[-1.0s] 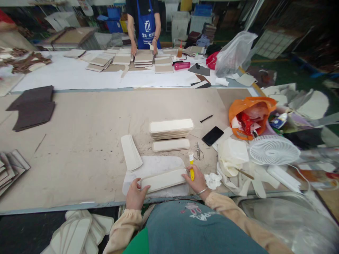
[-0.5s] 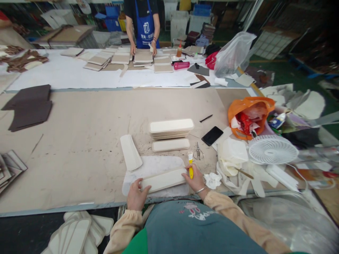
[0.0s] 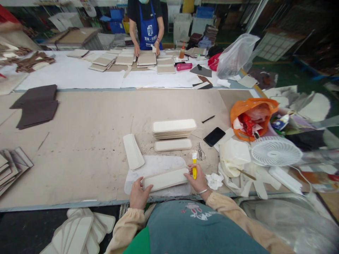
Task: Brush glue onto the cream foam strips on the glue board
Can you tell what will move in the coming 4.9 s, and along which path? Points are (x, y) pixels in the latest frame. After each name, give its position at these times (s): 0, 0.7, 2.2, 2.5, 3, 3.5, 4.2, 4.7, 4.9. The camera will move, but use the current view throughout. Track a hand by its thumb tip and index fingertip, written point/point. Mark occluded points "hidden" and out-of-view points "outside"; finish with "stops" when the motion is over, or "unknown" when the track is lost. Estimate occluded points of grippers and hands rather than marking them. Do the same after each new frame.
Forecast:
yellow-handled glue brush: (194, 167) (196, 166) (266, 173) (267, 178) (260, 172) (225, 157) (203, 144) (197, 140) (196, 139)
cream foam strip: (166, 180) (169, 186) (225, 195) (227, 203) (217, 199) (191, 169) (176, 148) (172, 144) (172, 143)
left hand: (150, 184)/(143, 178) (167, 180)/(169, 174) (205, 203)/(207, 200) (216, 225)/(207, 206) (203, 216)/(196, 203) (173, 174)/(168, 167) (161, 146)/(158, 148) (159, 142)/(157, 144) (158, 142)/(156, 144)
right hand: (187, 174)/(191, 167) (187, 175)/(195, 168) (255, 178)/(261, 173) (257, 183)/(263, 177) (250, 177)/(255, 173) (217, 160)/(222, 158) (195, 145)/(200, 145) (190, 141)/(195, 140) (190, 140)/(194, 140)

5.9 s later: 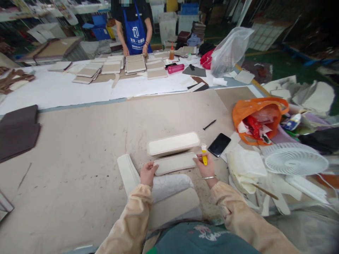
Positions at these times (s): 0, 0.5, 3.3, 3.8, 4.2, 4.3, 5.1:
yellow-handled glue brush: (204, 157) (212, 168) hidden hidden outside (209, 253) (179, 234)
cream foam strip: (175, 164) (174, 176) outside outside outside outside outside
left hand: (158, 164)/(156, 164) (149, 183)/(152, 176) outside outside outside outside (154, 241)/(145, 214)
right hand: (195, 159)/(203, 156) (202, 174)/(211, 169) unknown

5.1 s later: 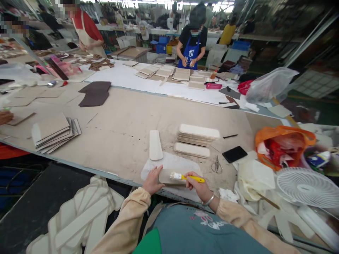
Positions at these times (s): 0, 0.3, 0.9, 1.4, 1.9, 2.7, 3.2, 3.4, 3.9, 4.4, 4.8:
yellow-handled glue brush: (189, 178) (174, 174) (191, 176) (212, 180) (174, 178) (209, 183) (207, 183) (200, 184) (203, 180) (216, 179) (219, 180)
left hand: (163, 186)/(162, 167) (162, 185)/(162, 165) (162, 182)/(162, 164) (162, 182)/(162, 165) (161, 183)/(163, 165) (162, 182)/(163, 165) (162, 182)/(164, 165) (162, 182)/(164, 165) (162, 182)/(164, 165) (162, 182)/(164, 166) (157, 158)/(153, 153)
right hand: (188, 177)/(185, 178) (174, 174)/(172, 176) (190, 176)/(188, 177) (210, 179)/(208, 179) (174, 179)/(171, 179) (208, 183)/(204, 182) (206, 184)/(203, 184) (201, 185)/(197, 185) (202, 181)/(199, 180) (214, 177)/(211, 178) (216, 179)/(214, 177)

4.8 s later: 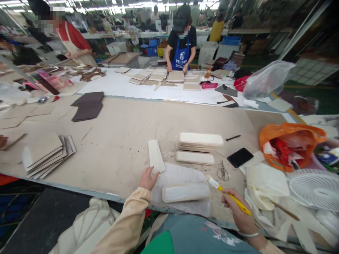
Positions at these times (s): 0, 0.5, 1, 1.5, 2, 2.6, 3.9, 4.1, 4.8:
yellow-handled glue brush: (229, 196) (231, 195) (240, 193) (243, 209) (227, 197) (217, 190) (216, 187) (218, 188) (235, 192)
cream foam strip: (156, 156) (157, 155) (171, 162) (204, 216) (192, 198) (187, 192) (185, 192) (187, 191) (204, 200)
left hand: (158, 172)/(155, 167) (156, 161)/(150, 158) (162, 170)/(162, 169) (192, 220)/(190, 220) (171, 201)/(167, 195) (167, 191)/(162, 185) (169, 190)/(164, 186) (171, 190)/(166, 187) (195, 198)/(193, 191)
right hand: (226, 196)/(223, 193) (227, 195)/(225, 192) (237, 198)/(234, 194) (235, 212)/(240, 212) (221, 201)/(224, 201) (212, 193)/(214, 194) (211, 192)/(214, 188) (211, 192)/(214, 188) (229, 197)/(232, 194)

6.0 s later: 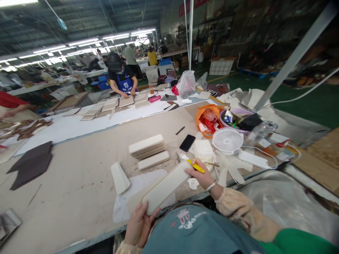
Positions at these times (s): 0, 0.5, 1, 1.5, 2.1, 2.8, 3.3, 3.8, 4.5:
yellow-handled glue brush: (193, 164) (197, 164) (197, 162) (191, 164) (175, 157) (169, 149) (172, 153) (147, 187) (142, 192)
cream foam strip: (166, 186) (172, 183) (171, 186) (165, 185) (154, 169) (153, 159) stops
left hand: (150, 201)/(148, 195) (153, 202)/(153, 194) (153, 203)/(150, 195) (147, 202)/(147, 196) (139, 174)/(141, 174) (141, 163)/(139, 162) (132, 170)/(131, 169) (137, 212)/(130, 195) (136, 211)/(130, 196)
right hand: (188, 169)/(194, 166) (191, 170)/(196, 165) (192, 167)/(197, 165) (185, 169)/(190, 167) (170, 159)/(175, 159) (165, 151)/(169, 150) (168, 155)/(172, 155) (146, 189)/(147, 193) (139, 193)/(141, 198)

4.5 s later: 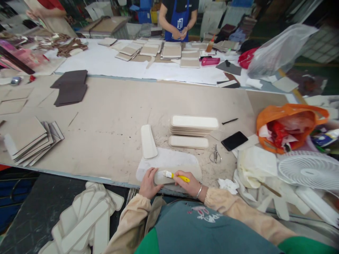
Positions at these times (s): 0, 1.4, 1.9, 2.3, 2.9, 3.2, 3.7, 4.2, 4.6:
yellow-handled glue brush: (177, 177) (182, 182) (212, 180) (198, 185) (200, 178) (187, 179) (211, 174) (205, 180) (222, 179)
left hand: (161, 185)/(158, 169) (162, 183)/(159, 168) (162, 182)/(160, 168) (162, 182)/(160, 168) (162, 183)/(160, 168) (162, 183)/(160, 169) (162, 182)/(160, 168) (162, 185)/(159, 168) (149, 155)/(144, 153)
right hand: (175, 178)/(175, 182) (180, 184)/(180, 187) (210, 180)/(207, 182) (198, 188)/(197, 189) (197, 178)/(196, 183) (186, 180)/(185, 184) (209, 175)/(206, 177) (204, 181)/(202, 183) (219, 180)/(215, 180)

